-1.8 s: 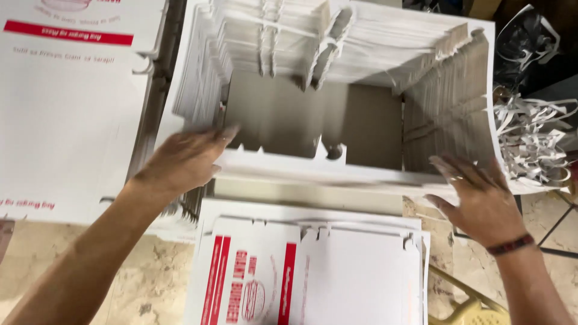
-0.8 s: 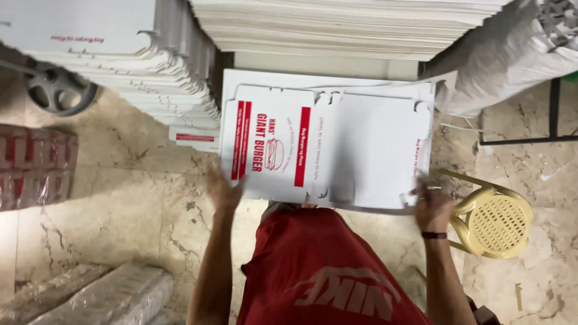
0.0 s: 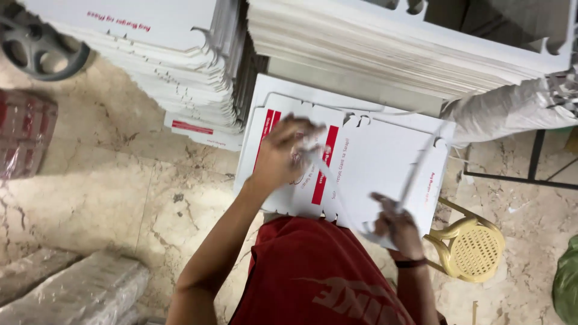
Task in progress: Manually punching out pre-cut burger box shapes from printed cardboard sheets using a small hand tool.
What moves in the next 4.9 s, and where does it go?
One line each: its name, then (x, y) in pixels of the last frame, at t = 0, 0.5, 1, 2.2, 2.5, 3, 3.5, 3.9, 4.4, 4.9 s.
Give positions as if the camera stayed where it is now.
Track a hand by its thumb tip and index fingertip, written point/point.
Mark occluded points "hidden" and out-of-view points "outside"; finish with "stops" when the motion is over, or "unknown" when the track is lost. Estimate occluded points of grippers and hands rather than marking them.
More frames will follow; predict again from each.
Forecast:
white cardboard trim strips: (402, 194) (388, 209) (357, 161) (312, 205) (327, 194) (331, 204) (397, 169) (348, 181) (336, 189) (349, 185)
left hand: (317, 144)/(323, 129) (359, 115)/(361, 107) (384, 109)/(391, 114) (331, 191)/(339, 191) (346, 167)/(361, 153) (300, 177)/(320, 159) (357, 202)/(365, 190) (386, 207)/(380, 194) (360, 203)/(359, 187) (353, 224)/(355, 196)
right hand: (385, 207)/(371, 194) (353, 196)/(345, 196) (343, 186)/(370, 158) (330, 205)/(354, 166) (328, 186)/(330, 169) (330, 211)/(331, 208) (405, 178)/(399, 171) (372, 220)/(377, 217) (392, 206)/(355, 219) (348, 188)/(345, 199)

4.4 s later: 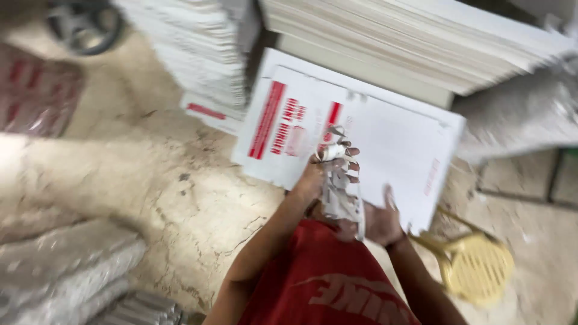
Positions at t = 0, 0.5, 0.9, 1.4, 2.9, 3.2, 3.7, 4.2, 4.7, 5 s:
white cardboard trim strips: (338, 176) (340, 181) (352, 165) (364, 136) (346, 153) (347, 149) (391, 179) (404, 192) (500, 195) outside
left hand: (350, 163)/(352, 147) (345, 198)/(352, 172) (332, 191)/(338, 167) (315, 175)/(301, 144) (347, 148)/(349, 138) (354, 147)/(360, 137) (382, 174)/(402, 161) (393, 203)/(409, 184) (431, 154)/(431, 133) (439, 147)/(441, 125)
right hand: (387, 184)/(349, 195) (344, 161)/(340, 172) (343, 161)/(346, 153) (379, 138)/(370, 120) (336, 172)/(346, 153) (386, 157)/(379, 155) (414, 162)/(392, 162) (418, 179)/(416, 178) (526, 180)/(500, 189) outside

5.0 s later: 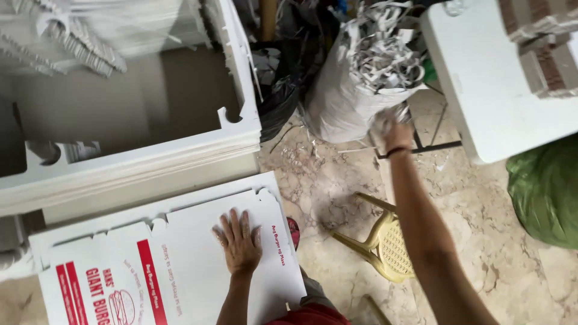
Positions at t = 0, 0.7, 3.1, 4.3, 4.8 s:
die-cut burger box blanks: (172, 271) (172, 271) outside outside outside
rectangular printed cardboard sheets: hidden hidden outside (85, 307) (149, 288)
left hand: (258, 230)/(244, 213) (254, 231)/(246, 217) outside unknown
right hand: (382, 121)/(384, 117) (357, 193)/(356, 196) outside outside (298, 277)/(309, 269)

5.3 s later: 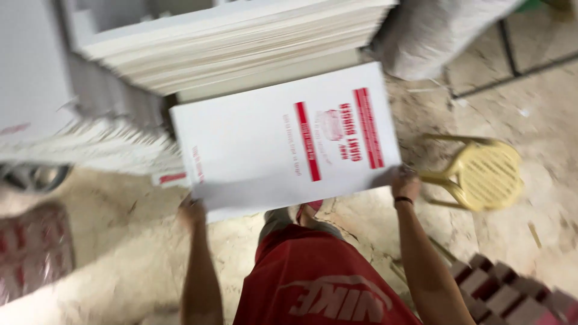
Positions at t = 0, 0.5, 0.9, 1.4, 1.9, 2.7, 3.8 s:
rectangular printed cardboard sheets: (289, 140) (292, 142) (287, 144) (281, 139) (282, 143) (273, 140) (276, 141)
left hand: (201, 203)/(194, 198) (208, 199)/(190, 194) (212, 196)/(195, 192) (208, 195)/(189, 190) (206, 197)/(195, 195) (187, 196)/(198, 191) (196, 209)/(188, 196)

